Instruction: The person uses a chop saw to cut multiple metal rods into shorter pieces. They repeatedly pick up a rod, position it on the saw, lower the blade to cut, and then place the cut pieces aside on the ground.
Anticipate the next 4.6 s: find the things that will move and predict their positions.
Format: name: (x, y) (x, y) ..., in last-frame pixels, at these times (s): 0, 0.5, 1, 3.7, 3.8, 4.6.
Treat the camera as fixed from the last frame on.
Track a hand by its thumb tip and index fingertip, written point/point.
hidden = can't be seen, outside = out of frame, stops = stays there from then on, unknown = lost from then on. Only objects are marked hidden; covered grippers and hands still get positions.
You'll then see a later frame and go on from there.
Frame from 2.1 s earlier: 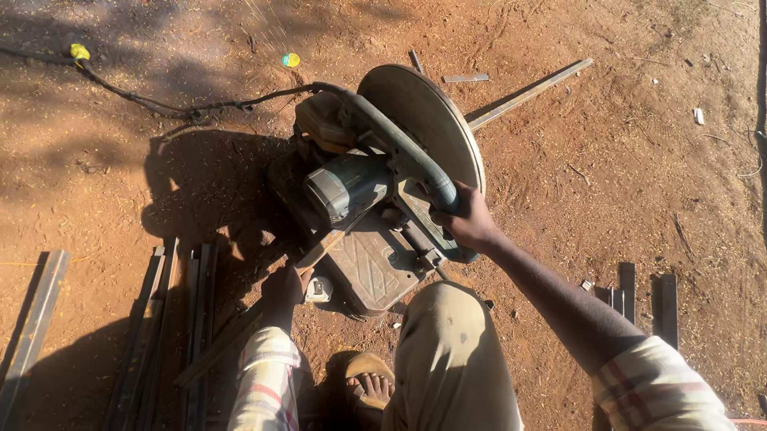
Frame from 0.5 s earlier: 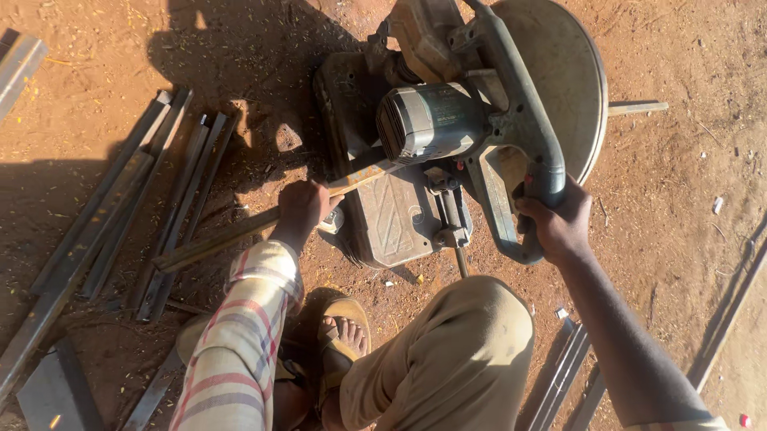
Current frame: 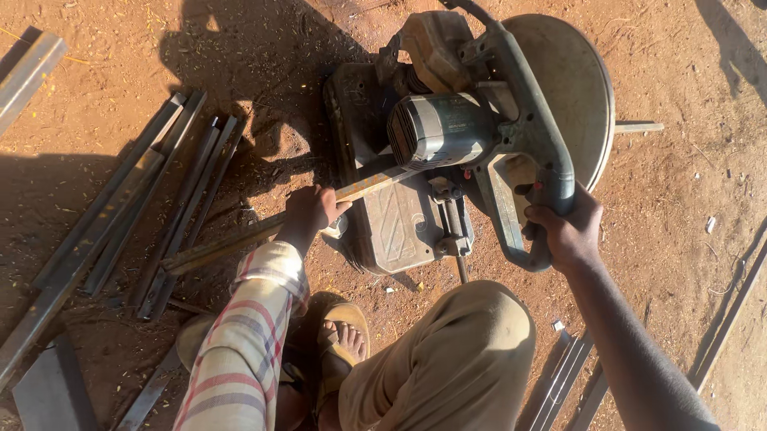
chop saw: (467, 138) (470, 135) (461, 142) hidden (501, 89) (474, 105)
square metal rod: (312, 206) (314, 211) (309, 207) outside outside hidden
square metal rod: (78, 261) (78, 261) (78, 261) (41, 310) (164, 249) (309, 212)
left hand: (353, 201)/(327, 201) (360, 205)/(332, 201) (350, 197)/(330, 184) (103, 247)/(72, 207) (180, 241)/(175, 195) (333, 203)/(303, 198)
right hand: (531, 209)/(535, 183) (541, 203)/(546, 176) (517, 202)/(524, 178) unknown

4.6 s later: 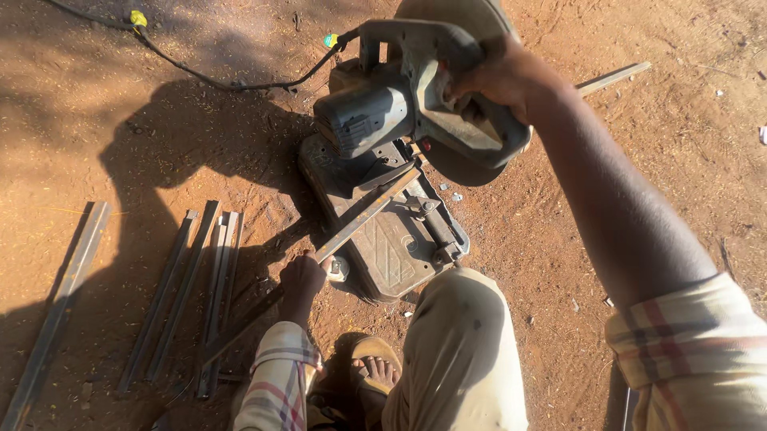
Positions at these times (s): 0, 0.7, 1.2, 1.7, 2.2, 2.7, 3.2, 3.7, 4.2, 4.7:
chop saw: (401, 132) (403, 151) (402, 154) (405, 155) (403, 162) (404, 161) (406, 162) (406, 163) (407, 170) (409, 158)
square metal rod: (309, 266) (317, 260) (317, 264) (309, 256) (299, 254) (297, 247) (299, 246) (298, 246) (298, 253) (310, 256)
left hand: (336, 252)/(312, 257) (341, 247)/(319, 256) (340, 253)/(318, 262) (333, 248)/(310, 252) (327, 242)/(303, 245) (324, 241)/(301, 243) (322, 241)/(299, 245) (323, 242)/(300, 245) (324, 245)/(298, 248) (334, 247)/(310, 251)
right hand: (455, 97)/(453, 76) (458, 157)/(451, 129) (462, 168)/(456, 143) (455, 174)/(450, 147) (445, 173)/(436, 148) (443, 171)/(436, 149) (440, 173)/(432, 149) (439, 174)/(432, 151) (445, 190)/(440, 167) (453, 177)/(445, 146)

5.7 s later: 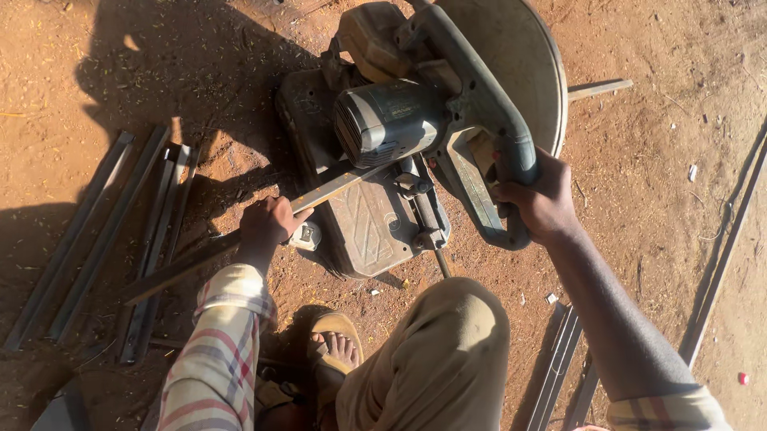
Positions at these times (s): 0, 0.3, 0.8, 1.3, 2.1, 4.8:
chop saw: (425, 126) (426, 126) (433, 121) (432, 119) (430, 121) (434, 87)
left hand: (316, 208)/(286, 211) (318, 209)/(288, 211) (325, 210)/(297, 210) (327, 210)/(299, 210) (327, 212)/(297, 213) (255, 231)/(235, 218)
right hand: (499, 189)/(498, 161) (499, 195)/(500, 168) (509, 183)/(504, 155) (518, 184)/(517, 155) (514, 187)/(512, 155) outside

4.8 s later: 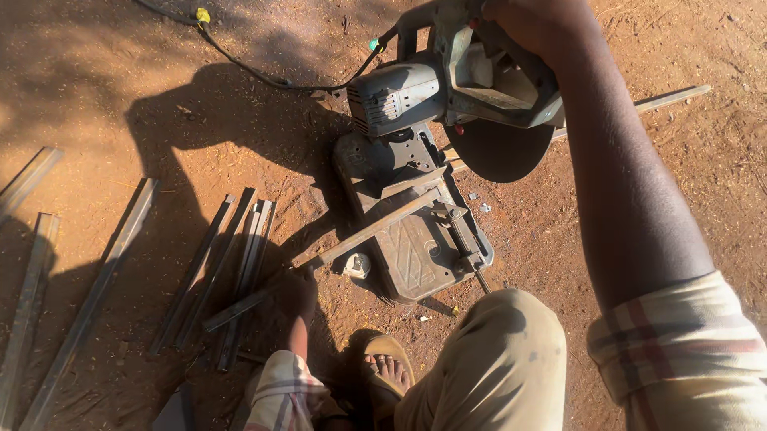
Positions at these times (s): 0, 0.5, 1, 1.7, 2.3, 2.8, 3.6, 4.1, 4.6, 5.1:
chop saw: (437, 126) (440, 133) (437, 155) (437, 161) (438, 163) (437, 165) (440, 164) stops
square metal rod: (326, 257) (341, 251) (333, 246) (330, 250) (323, 248) (321, 253) (327, 253) (330, 255) stops
left hand: (320, 266)/(305, 256) (344, 254)/(326, 249) (338, 247)/(316, 230) (335, 254)/(316, 243) (328, 249)/(310, 240) (327, 252)/(307, 241) (332, 257)/(311, 248) (333, 256)/(314, 252) (343, 258)/(324, 244) (344, 259)/(323, 246)
right hand: outside (494, 93)/(495, 68) (497, 165)/(499, 145) (483, 175)/(487, 151) (475, 170)/(477, 153) (471, 180)/(477, 159) (475, 167)/(478, 147) (483, 174)/(483, 155) (493, 176)/(495, 151) (495, 175)/(495, 150)

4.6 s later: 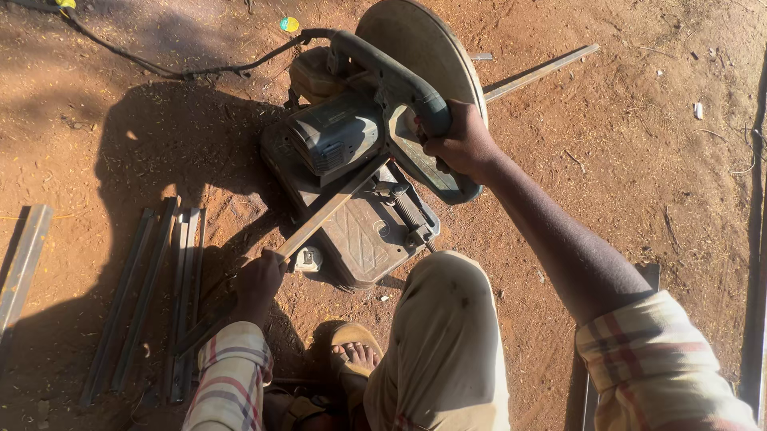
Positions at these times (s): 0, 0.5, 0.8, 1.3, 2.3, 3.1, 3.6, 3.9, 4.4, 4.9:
left hand: (292, 255)/(269, 245) (293, 256)/(268, 247) (291, 255)/(269, 252) (292, 255)/(271, 252) (296, 255)/(274, 255) (299, 257)/(283, 258) (303, 260)/(288, 261) stops
right hand: (427, 148)/(425, 123) (428, 146)/(425, 122) (428, 150)/(424, 127) (428, 150)/(425, 126) (441, 150)/(441, 126) (453, 155)/(448, 132) (454, 159)/(450, 136) (455, 161)/(451, 140) (456, 165)/(452, 145) (458, 167)/(456, 147)

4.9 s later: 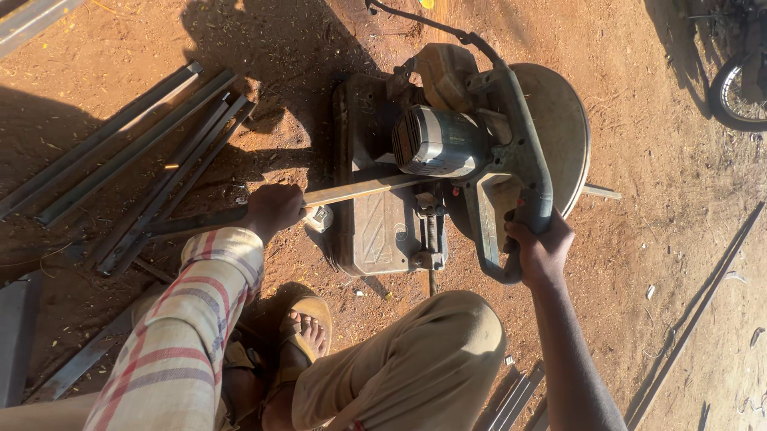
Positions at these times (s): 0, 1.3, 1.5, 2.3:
chop saw: (465, 156) (476, 143) (481, 133) (468, 160)
left hand: (309, 208)/(296, 201) (282, 201)/(276, 181) (302, 214)/(297, 198) (318, 191)/(319, 186)
right hand: (508, 226)/(516, 209) (562, 171)/(558, 146) (576, 150)/(572, 125) (508, 222)/(515, 198)

